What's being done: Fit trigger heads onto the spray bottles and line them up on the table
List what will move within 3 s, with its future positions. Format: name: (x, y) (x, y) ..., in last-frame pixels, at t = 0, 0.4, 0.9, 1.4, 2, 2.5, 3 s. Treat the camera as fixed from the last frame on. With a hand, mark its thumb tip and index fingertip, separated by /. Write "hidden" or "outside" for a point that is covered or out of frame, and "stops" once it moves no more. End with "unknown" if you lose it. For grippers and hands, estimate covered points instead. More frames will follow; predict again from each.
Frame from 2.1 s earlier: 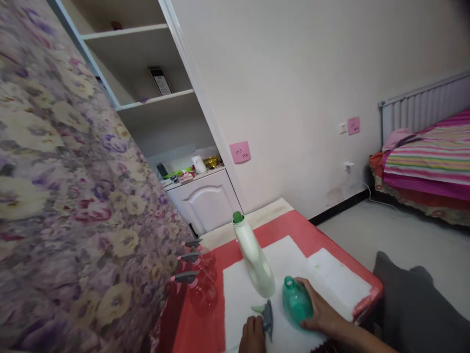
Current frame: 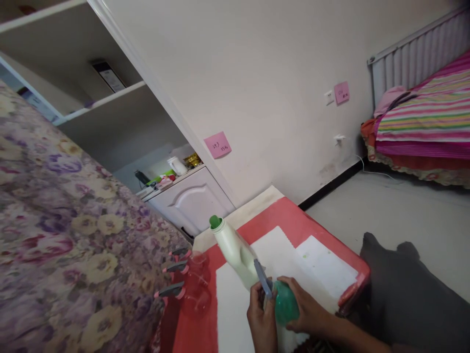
left hand: (274, 290)/(269, 284) (274, 289)/(268, 286) (273, 288)/(269, 283) (274, 294)/(264, 282) (267, 282)/(267, 281) stops
right hand: (292, 327)/(280, 281) (291, 328)/(279, 281) (280, 291)/(271, 277) (275, 295)/(266, 289) (270, 293)/(271, 289) (270, 295)/(271, 283) (266, 296)/(269, 285)

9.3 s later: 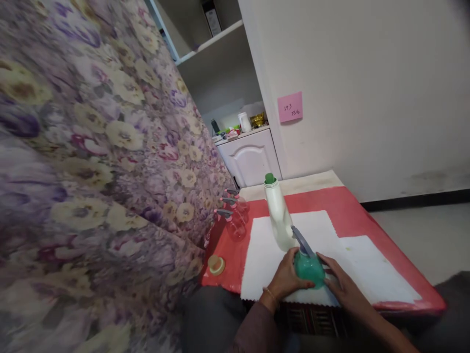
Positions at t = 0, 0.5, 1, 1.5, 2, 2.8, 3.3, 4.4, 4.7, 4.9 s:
green translucent spray bottle: (309, 270) (260, 255) (231, 246) (232, 248) (231, 246) stops
grey trigger head with mint collar: (302, 241) (253, 236) (219, 232) (219, 232) (219, 230) stops
right hand: (324, 276)/(317, 255) (322, 281)/(315, 267) (320, 280)/(313, 270) (319, 282)/(312, 271) (317, 286)/(310, 274) (319, 286)/(307, 271) (310, 293)/(297, 282) (309, 294)/(296, 284) (300, 288)/(287, 277) (296, 280)/(285, 272)

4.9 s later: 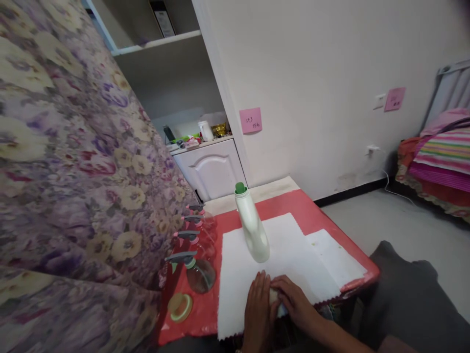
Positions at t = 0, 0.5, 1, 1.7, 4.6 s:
left hand: (275, 300)/(271, 279) (273, 304)/(269, 283) (248, 298)/(242, 280) (251, 312)/(246, 290) unknown
right hand: (280, 296)/(268, 291) (279, 301)/(267, 295) (272, 315)/(257, 303) (276, 334)/(260, 320) unknown

